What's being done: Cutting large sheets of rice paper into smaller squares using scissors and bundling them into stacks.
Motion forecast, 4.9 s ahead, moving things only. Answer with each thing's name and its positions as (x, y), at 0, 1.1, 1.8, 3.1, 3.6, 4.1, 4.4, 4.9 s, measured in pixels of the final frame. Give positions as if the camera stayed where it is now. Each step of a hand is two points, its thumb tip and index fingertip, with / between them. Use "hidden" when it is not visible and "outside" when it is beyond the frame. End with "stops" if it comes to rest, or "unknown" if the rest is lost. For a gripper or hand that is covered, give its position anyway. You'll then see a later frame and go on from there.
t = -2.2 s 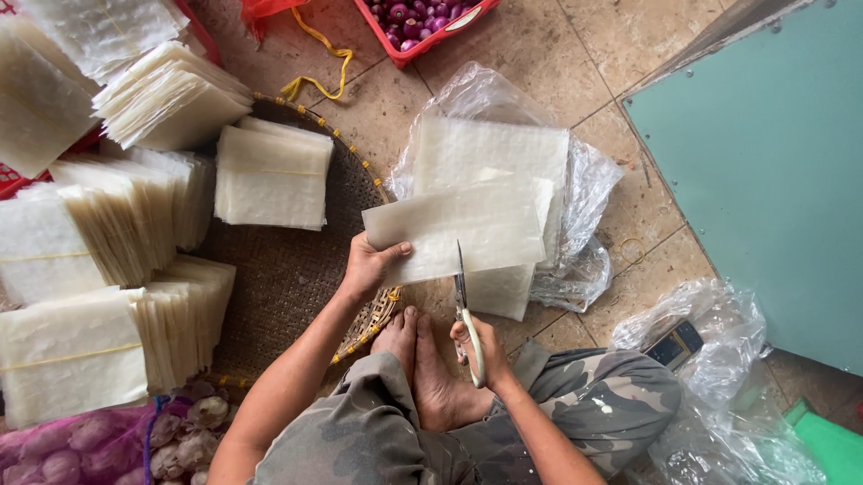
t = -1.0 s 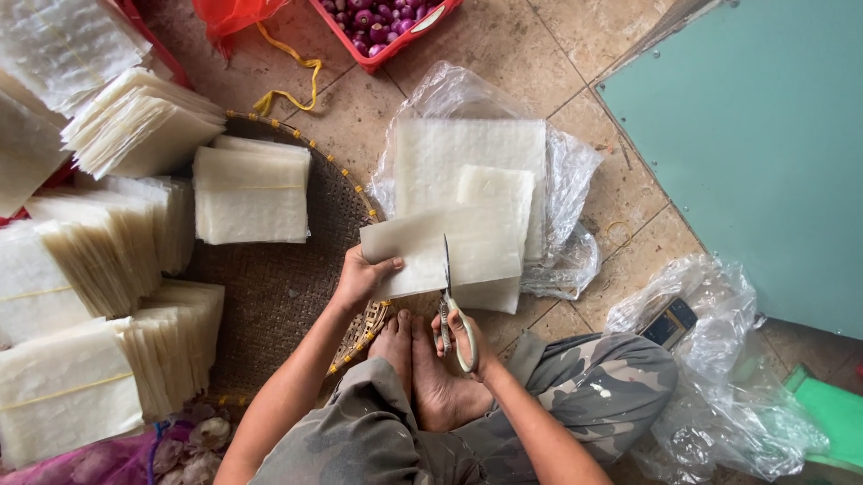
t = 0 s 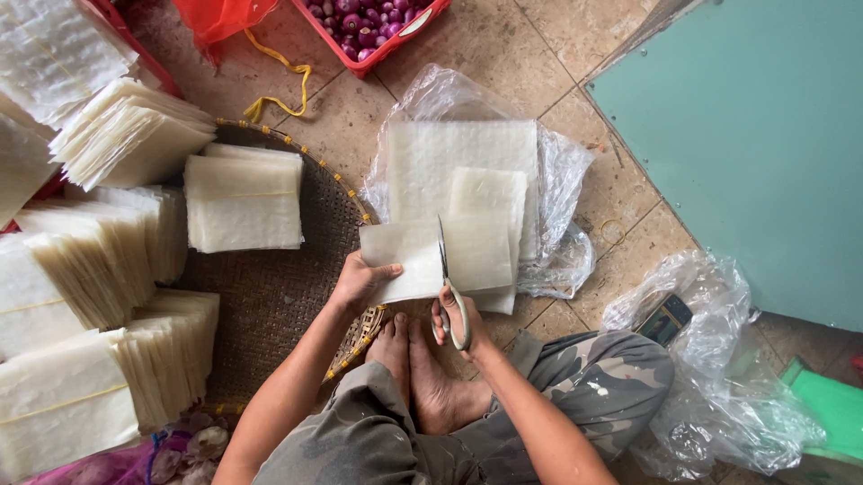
scissors with pale handles: (446, 283) (508, 255) (508, 259) (515, 282) (470, 287) (476, 333) (455, 320) (455, 316)
rice paper strip: (403, 260) (468, 247) (480, 245) (298, 284) stops
rice paper strip: (484, 216) (484, 216) (484, 216) (476, 247) (436, 251) (413, 226) (419, 228) (427, 235)
left hand: (402, 271)/(391, 260) (464, 265)/(436, 236) (478, 274)/(457, 228) (330, 307)/(320, 300) (411, 279)/(397, 277) (368, 250)/(363, 243) (372, 253)/(372, 245) (385, 256)/(380, 249)
right hand: (445, 282)/(434, 313) (492, 270)/(510, 276) (491, 272)/(503, 284) (484, 278)/(504, 283) (435, 280)/(455, 292) (474, 351)/(464, 356) (454, 339)/(440, 336) (451, 340)/(444, 326)

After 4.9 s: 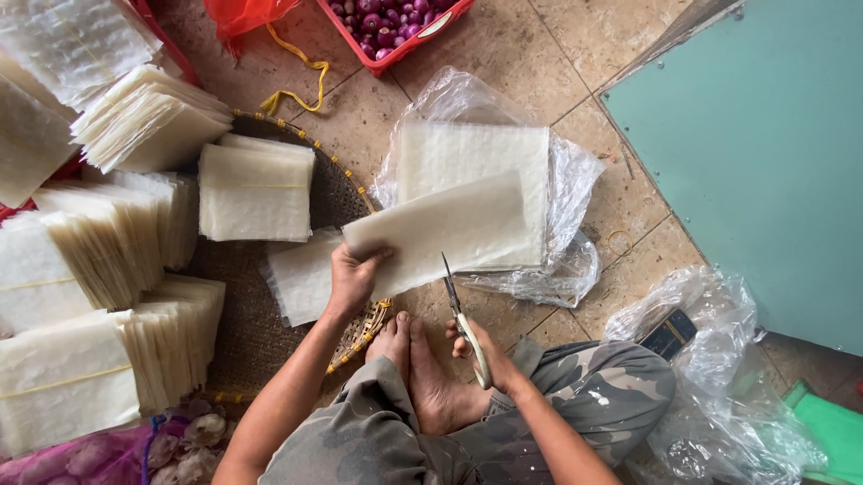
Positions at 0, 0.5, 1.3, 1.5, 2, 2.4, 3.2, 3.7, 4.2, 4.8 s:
scissors with pale handles: (458, 315) (457, 314) (450, 317) (450, 318) (449, 305) (450, 307) (447, 281) (442, 278) (441, 258) (452, 267)
rice paper strip: (437, 232) (439, 234) (430, 237) (429, 241) (447, 256) (444, 247) (436, 251) (398, 251) (398, 256) (388, 257)
left hand: (393, 252)/(388, 244) (394, 251)/(386, 242) (388, 250)/(376, 243) (389, 252)/(378, 245) (405, 267)/(393, 257) (404, 264)/(390, 251) (399, 265)/(389, 249) (394, 263)/(382, 246) (392, 265)/(382, 251) (383, 262)/(371, 253)
right hand: (454, 338)/(447, 324) (449, 328)/(454, 347) (461, 328)/(445, 349) (464, 327)/(446, 353) (456, 316)/(438, 336) (443, 311)/(444, 341) (446, 284)/(437, 316) (443, 281)/(430, 312) (441, 248)/(419, 280) (436, 270)/(440, 295)

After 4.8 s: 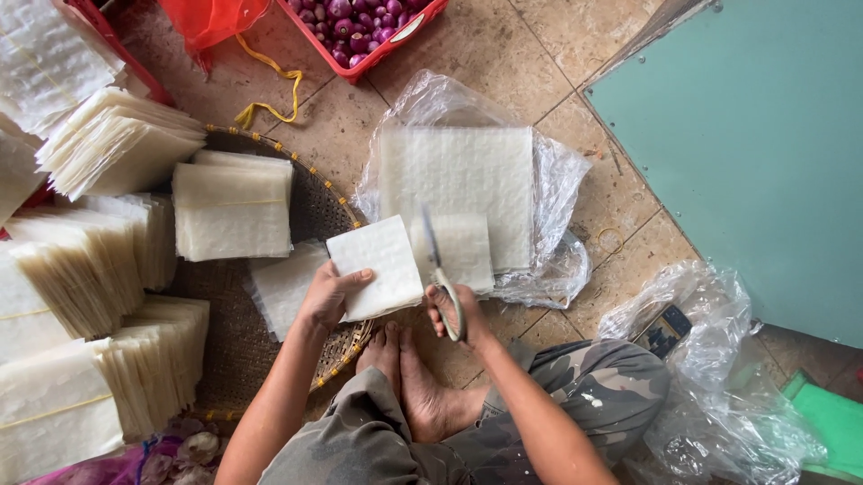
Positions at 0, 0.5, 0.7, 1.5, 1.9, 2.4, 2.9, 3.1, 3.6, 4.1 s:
scissors with pale handles: (440, 275) (496, 248) (485, 253) (517, 258) (557, 235) (548, 228) (545, 229) stops
rice paper strip: (375, 268) (452, 252) (445, 254) (310, 308) (287, 301) stops
large rice paper sheet: (456, 191) (456, 191) (456, 191) (456, 191) (456, 191) (456, 191) (460, 206) (463, 208) (459, 207) (448, 214)
left hand: (370, 273)/(359, 265) (449, 263)/(422, 244) (447, 268)/(415, 238) (319, 321)/(299, 305) (287, 324)/(239, 313) (412, 249)/(388, 209) (424, 236)/(395, 200) (432, 244)/(407, 206) (418, 226)/(394, 198) (411, 243)/(402, 219)
right hand: (424, 278)/(430, 304) (477, 274)/(494, 272) (474, 275)/(489, 276) (489, 280)/(502, 270) (527, 247)/(546, 240) (525, 244)/(539, 245) (520, 252)/(534, 255) stops

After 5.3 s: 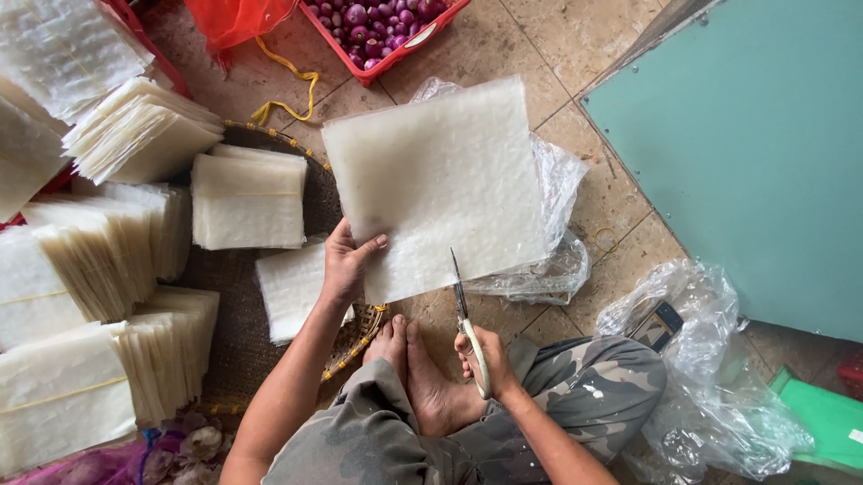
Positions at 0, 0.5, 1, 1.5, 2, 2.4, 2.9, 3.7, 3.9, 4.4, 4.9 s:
scissors with pale handles: (464, 318) (461, 320) (458, 310) (457, 316) (459, 307) (455, 305) (459, 317) (465, 298) (465, 296) (460, 295) (463, 275)
large rice paper sheet: (436, 189) (437, 200) (448, 213) (451, 218) (455, 233) (445, 241) (443, 248) (447, 257) (444, 258) (440, 257) (430, 260)
left hand: (384, 243)/(376, 222) (383, 245)/(376, 222) (386, 250)/(381, 227) (390, 254)/(386, 231) (405, 262)/(395, 244) (407, 262)/(395, 243) (399, 253)/(392, 242) (404, 266)/(398, 256) stops
right hand: (456, 336)/(459, 354) (469, 342)/(451, 353) (467, 334)/(447, 349) (464, 333)/(441, 352) (465, 305)/(441, 335) (455, 312)/(446, 344) (477, 314)/(438, 343) (481, 287)/(437, 316) (478, 289)/(444, 341) (464, 292)/(443, 331) (461, 260)/(443, 275)

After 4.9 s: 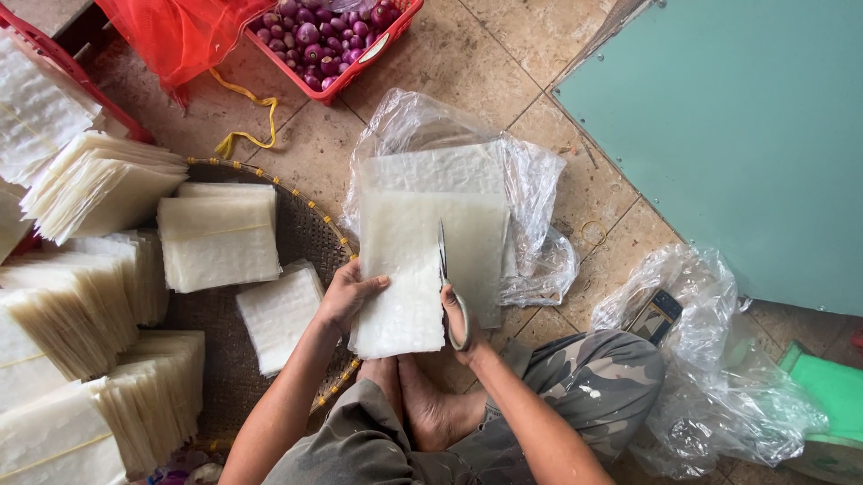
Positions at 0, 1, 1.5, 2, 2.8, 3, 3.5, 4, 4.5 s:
scissors with pale handles: (445, 282) (442, 263) (443, 260) (443, 241) (452, 244) (476, 235) (496, 244) (483, 243) (491, 249)
large rice paper sheet: (407, 272) (399, 271) (395, 273) (397, 272) (402, 275) (415, 256) (387, 265) (376, 285) (388, 278)
left hand: (389, 278)/(380, 269) (388, 274)/(380, 266) (385, 277)/(377, 269) (385, 275)/(377, 268) (383, 284)/(382, 272) (340, 310)/(374, 277) (347, 298)/(342, 286) (326, 299)/(311, 294) (351, 293)/(334, 285)
right hand: (439, 268)/(427, 282) (441, 254)/(431, 279) (452, 238)/(418, 262) (444, 237)/(433, 263) (417, 281)/(427, 265) (438, 265)/(454, 270) (449, 258)/(457, 261) (459, 270)/(465, 257) (468, 275)/(474, 261)

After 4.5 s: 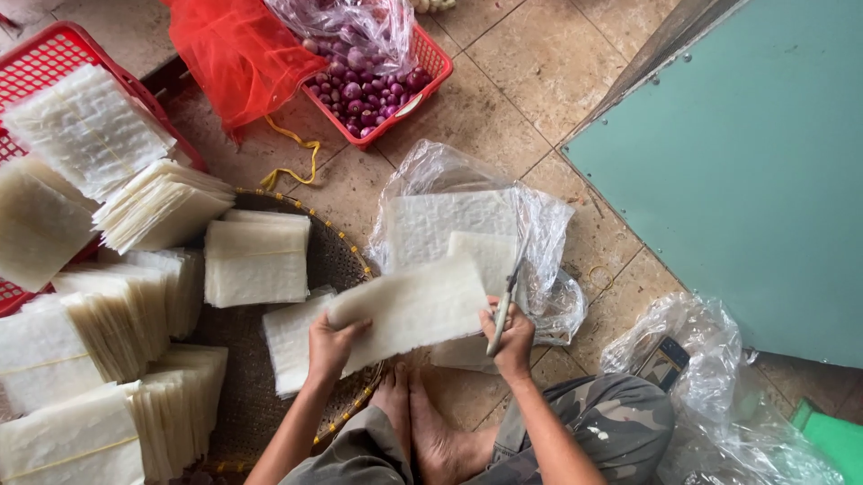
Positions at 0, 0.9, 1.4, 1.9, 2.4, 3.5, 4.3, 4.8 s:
scissors with pale handles: (508, 292) (449, 353) (455, 357) (454, 358) (452, 349) (447, 331) (438, 309) (489, 301)
large rice paper sheet: (409, 311) (429, 282) (440, 288) (442, 291) (445, 302) (403, 312) (397, 312) (407, 310)
left hand: (373, 323)/(358, 313) (385, 297)/(377, 286) (399, 298)/(386, 289) (400, 302)/(389, 294) (406, 311)/(395, 305) (401, 311)/(386, 306) (395, 313)/(381, 307) (406, 307)/(390, 304)
right hand: (485, 315)/(491, 303) (454, 370)/(440, 367) (446, 368)/(453, 394) (443, 376)/(455, 401) (441, 361)/(449, 384) (441, 331)/(440, 363) (439, 303)/(422, 323) (461, 315)/(473, 319)

